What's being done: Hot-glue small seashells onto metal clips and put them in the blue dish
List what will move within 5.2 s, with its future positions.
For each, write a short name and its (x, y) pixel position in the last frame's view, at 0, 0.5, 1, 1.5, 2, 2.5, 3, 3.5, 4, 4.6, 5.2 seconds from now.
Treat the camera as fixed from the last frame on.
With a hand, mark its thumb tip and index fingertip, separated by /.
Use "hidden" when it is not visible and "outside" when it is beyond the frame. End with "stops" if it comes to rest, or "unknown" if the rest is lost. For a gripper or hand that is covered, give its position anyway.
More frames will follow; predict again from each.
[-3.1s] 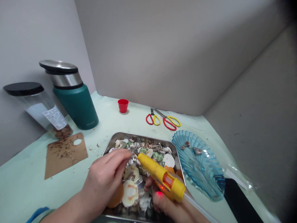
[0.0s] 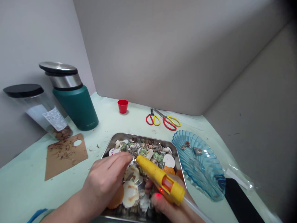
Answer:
left hand: (123, 163)/(131, 160) (124, 162)/(131, 160) (125, 161)/(131, 159) (125, 161)/(130, 160) (127, 159)/(131, 158) (130, 156)/(129, 157) (131, 154)/(129, 155) (131, 154)/(129, 156) (132, 154)/(130, 156) (131, 153)/(129, 154) (131, 152)/(129, 153)
right hand: (152, 202)/(143, 185) (152, 204)/(145, 184) (149, 196)/(146, 190) (149, 197)/(147, 188) (150, 197)/(147, 188) (149, 197)/(146, 187) (150, 195)/(146, 186) (149, 196)/(146, 185) (148, 194)/(146, 184) (150, 196)/(146, 186) (150, 198)/(146, 192)

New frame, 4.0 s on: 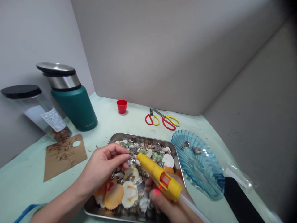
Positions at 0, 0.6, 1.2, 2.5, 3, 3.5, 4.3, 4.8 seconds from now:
right hand: (147, 194)/(145, 184) (149, 196)/(145, 186) (149, 198)/(146, 192) (148, 197)/(146, 190) stops

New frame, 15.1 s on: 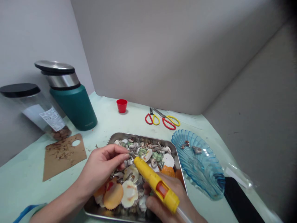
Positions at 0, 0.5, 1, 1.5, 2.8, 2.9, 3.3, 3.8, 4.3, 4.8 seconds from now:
yellow hot glue gun: (157, 184) (157, 183) (157, 181) (157, 184) (157, 185) (157, 182) (157, 186) (157, 185) (157, 185) (159, 178)
right hand: (147, 202)/(147, 193) (145, 202)/(146, 191) (146, 200)/(148, 191) (146, 202)/(148, 193) (145, 202)/(147, 192) (146, 201)/(148, 191) (145, 204)/(147, 193) (145, 203)/(147, 193) (146, 202)/(147, 192) (148, 193)/(150, 188)

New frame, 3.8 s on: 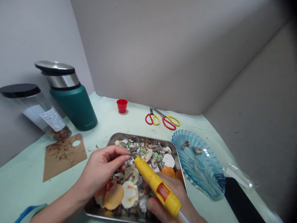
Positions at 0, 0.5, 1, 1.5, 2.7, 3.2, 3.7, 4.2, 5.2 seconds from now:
yellow hot glue gun: (158, 186) (157, 186) (160, 179) (158, 182) (158, 182) (156, 187) (157, 187) (157, 187) (158, 182)
right hand: (146, 203)/(147, 193) (146, 202)/(147, 192) (149, 194)/(150, 188) (147, 197)/(149, 190) (148, 197)/(150, 190) (145, 207)/(148, 196) (146, 204)/(148, 194) (145, 205)/(148, 194) (146, 199)/(150, 189)

